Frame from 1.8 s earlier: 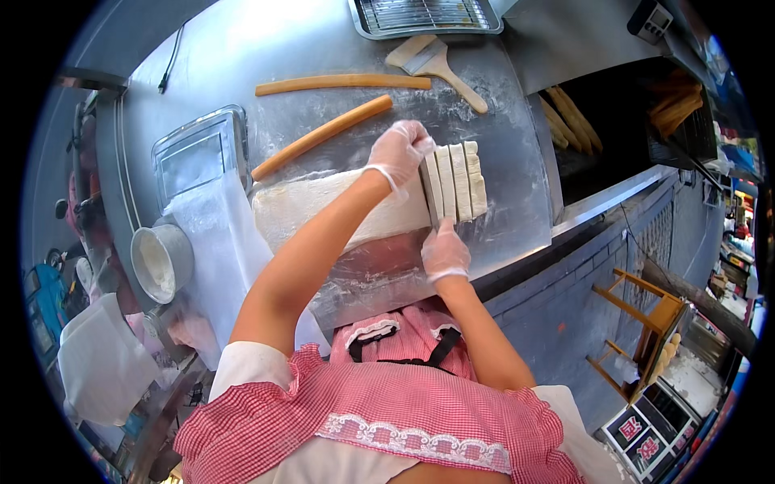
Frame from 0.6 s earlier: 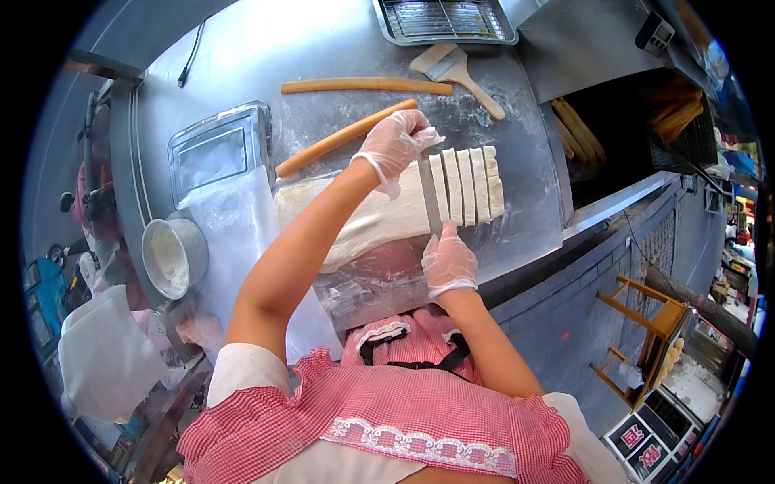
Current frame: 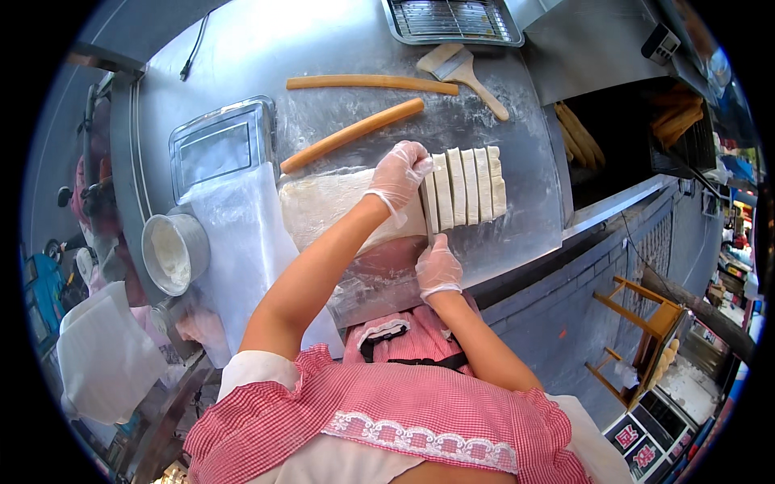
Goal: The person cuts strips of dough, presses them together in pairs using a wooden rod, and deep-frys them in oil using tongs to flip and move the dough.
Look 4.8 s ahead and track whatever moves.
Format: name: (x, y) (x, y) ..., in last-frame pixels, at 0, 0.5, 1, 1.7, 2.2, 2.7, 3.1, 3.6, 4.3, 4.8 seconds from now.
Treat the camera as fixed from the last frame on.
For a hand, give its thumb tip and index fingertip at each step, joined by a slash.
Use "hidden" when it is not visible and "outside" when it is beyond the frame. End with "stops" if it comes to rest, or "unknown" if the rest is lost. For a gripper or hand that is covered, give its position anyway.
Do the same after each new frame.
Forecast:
black-handled cleaver: (427, 212) (458, 164) (436, 118) stops
wide wooden pastry brush: (461, 70) (461, 70) (461, 70) (501, 161) (473, 222) (448, 194) (470, 233) (498, 161) (504, 159) (448, 186)
wooden rolling pin: (351, 132) (367, 124) (341, 126) stops
left hand: (431, 161)/(424, 159) (365, 104)/(361, 90) (421, 125)/(416, 108) (480, 180)/(457, 170) (351, 305)/(322, 286) (303, 325)/(324, 278) (319, 300)/(313, 259) (301, 300)/(331, 239) (325, 292)/(335, 271) (320, 321)/(337, 281)
right hand: (428, 248)/(436, 242) (484, 201)/(482, 184) (473, 104)/(481, 87) (504, 161)/(498, 144) (474, 193)/(464, 194) (454, 193)/(441, 192) (472, 230)/(468, 231) (500, 171)/(498, 166) (507, 167)/(502, 159) (454, 190)/(447, 187)

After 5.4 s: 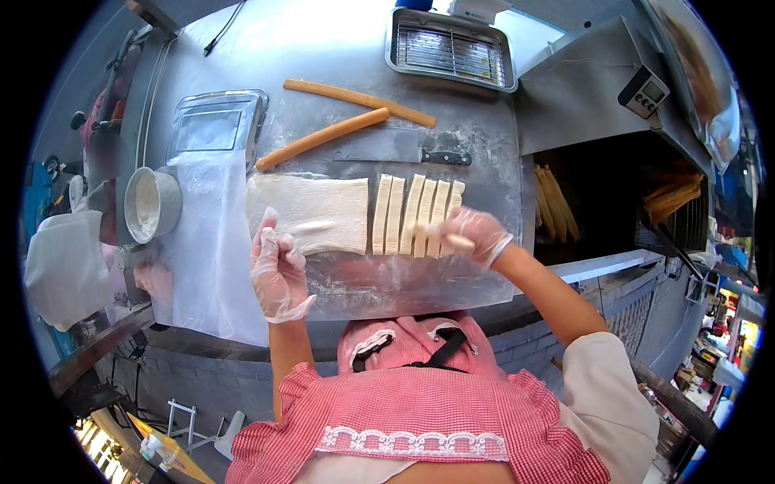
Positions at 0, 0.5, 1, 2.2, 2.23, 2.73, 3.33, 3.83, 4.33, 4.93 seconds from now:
wide wooden pastry brush: (441, 236) (470, 188) (450, 104) stops
raw dough strip: (454, 206) (454, 206) (474, 210) (381, 208) (381, 208) (388, 214) stops
raw dough strip: (424, 218) (424, 218) (424, 218) (424, 218) (424, 218) (424, 218) (424, 218) (428, 217) (430, 217) (419, 290)
raw dough strip: (394, 217) (394, 217) (394, 217) (394, 217) (394, 217) (395, 226) (406, 285) (452, 203) stops
left hand: (258, 230)/(272, 214) (282, 208)/(323, 192) (451, 189)/(459, 180) (392, 177)/(391, 172) (392, 178)/(391, 171) (400, 184)/(402, 175) (395, 252)/(394, 243) (450, 180)/(447, 176) (429, 186)/(429, 176) (411, 276)/(404, 263)
right hand: (448, 234)/(441, 231) (470, 194)/(464, 186) (482, 117)/(474, 118) (388, 215)/(386, 213) (386, 214)/(385, 214) (383, 255)/(390, 260) (438, 286)/(404, 262) (445, 224)/(438, 218) (434, 248)/(435, 252) (449, 286)/(416, 266)

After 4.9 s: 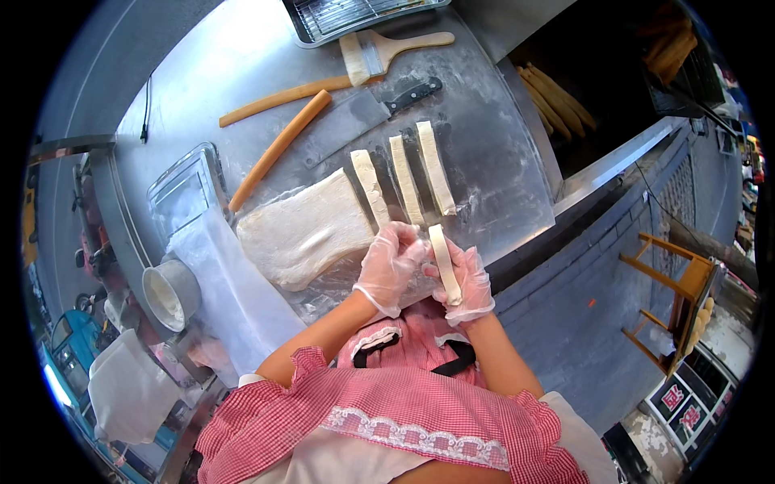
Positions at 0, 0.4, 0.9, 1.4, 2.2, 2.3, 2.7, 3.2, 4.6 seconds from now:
flat wooden stick: (298, 93) (298, 93) (298, 93) (298, 93) (300, 108) (295, 105) (288, 105) (324, 97) (382, 205)
raw dough strip: (444, 264) (407, 182) stops
left hand: (433, 249)/(421, 237) (395, 141)/(392, 139) (406, 158)/(401, 136) (381, 148)/(388, 136) (377, 143)/(384, 132) (371, 139)/(383, 126) (350, 135)/(358, 120) (342, 119)/(350, 110) (357, 128)/(360, 126)
right hand: (479, 241)/(436, 232) (422, 179)/(408, 172) (422, 210)/(427, 205) (355, 75)/(349, 72) (357, 93)/(357, 87) (364, 86)/(363, 82) (369, 85)/(367, 78) (374, 118)/(380, 111) (404, 264)/(411, 266)

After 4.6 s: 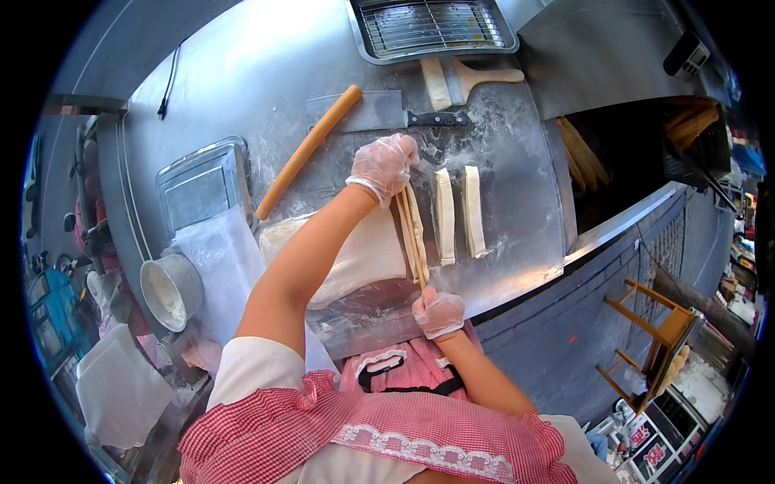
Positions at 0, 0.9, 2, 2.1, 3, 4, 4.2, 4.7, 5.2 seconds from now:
flat wooden stick: (413, 234) (448, 226) (446, 211) (446, 224) (474, 220) (492, 211) (519, 180) (525, 161) (525, 161)
long metal tongs: hidden hidden hidden hidden hidden (715, 183) (715, 183) (715, 183) (700, 167)
left hand: (404, 154)/(407, 154) (445, 139)/(456, 131) (446, 141)/(446, 136) (444, 146)/(446, 139) (474, 149)/(478, 139) (482, 127)/(478, 114) (456, 141)/(460, 128) (479, 156)/(475, 130) (523, 219)/(503, 184)
right hand: (422, 292)/(429, 296) (445, 285)/(455, 284) (445, 282)/(452, 289) (445, 284)/(452, 289) (473, 281)/(480, 282) (489, 271)/(492, 268) (514, 230)/(513, 223) (617, 252)/(627, 238) (712, 193)/(719, 182)

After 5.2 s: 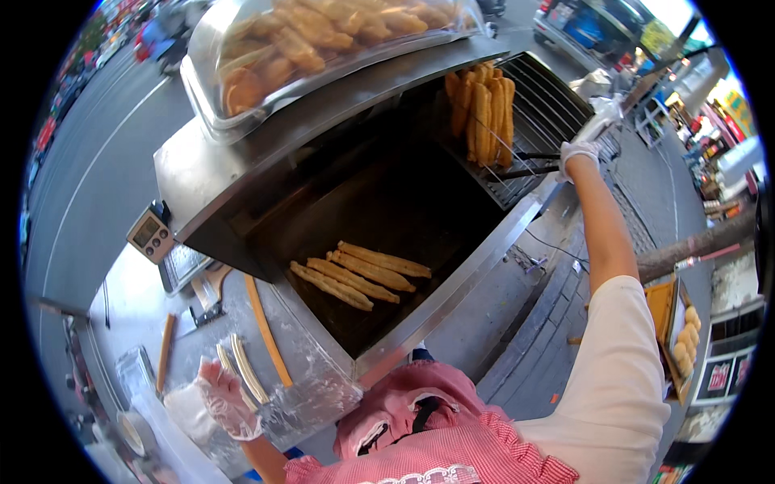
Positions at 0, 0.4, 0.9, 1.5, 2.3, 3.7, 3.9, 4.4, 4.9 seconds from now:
long metal tongs: (539, 165) (585, 146) (428, 259) (439, 250) (422, 258) (392, 283) (397, 268) (417, 275) (407, 235)
fried dough stick: (329, 286) (329, 286) (329, 286) (329, 286) (329, 286) (343, 280) (353, 275) (366, 286) (366, 286)
fried dough stick: (371, 271) (371, 271) (371, 271) (371, 271) (375, 255) (379, 240) (379, 240) (379, 240) (380, 231)
fried dough stick: (385, 260) (385, 260) (385, 260) (406, 243) (406, 230) stops
left hand: (199, 379)/(204, 360) (254, 347)/(257, 328) (253, 369)/(255, 351) (248, 372)/(251, 355) (246, 374)/(249, 357) (228, 387)/(233, 369) (226, 387)/(230, 370) (222, 371)/(228, 354) (231, 393)/(234, 375)
right hand: (566, 178)/(572, 156) (621, 169)/(615, 138) (462, 270)/(458, 242) (469, 259)/(469, 231) (454, 275)/(452, 246) (420, 293)/(420, 265) (430, 284)/(431, 255) (447, 290)/(447, 256) (423, 230)/(420, 207)

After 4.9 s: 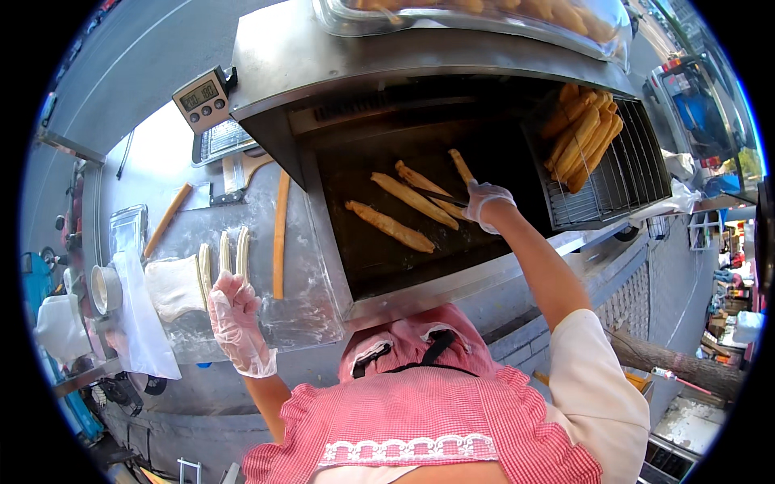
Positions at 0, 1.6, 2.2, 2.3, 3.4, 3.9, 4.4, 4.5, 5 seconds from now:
long metal tongs: (451, 203) (490, 200) (633, 218) (652, 223) (569, 215) (503, 196) (541, 241) (536, 241) (523, 214)
fried dough stick: (430, 188) (480, 194) (587, 155) (609, 160) (593, 159) stops
fried dough stick: (464, 171) (464, 171) (464, 171) (464, 171) (464, 171) (491, 183) (507, 193) (504, 192) (494, 184)
left hand: (214, 294)/(224, 276) (326, 366)/(318, 340) (359, 235)/(369, 218) (367, 227)/(378, 212) (377, 254)/(379, 234) (309, 311)/(311, 288) (332, 259)/(333, 239) (323, 254)/(328, 235) (304, 252)/(309, 234)
right hand: (470, 207)/(477, 183) (524, 191)/(499, 183) (651, 291)/(658, 256) (667, 300)/(675, 265) (600, 253)/(604, 216) (519, 205)/(518, 178) (546, 248)/(548, 272) (541, 242)/(541, 267) (522, 217)/(527, 233)

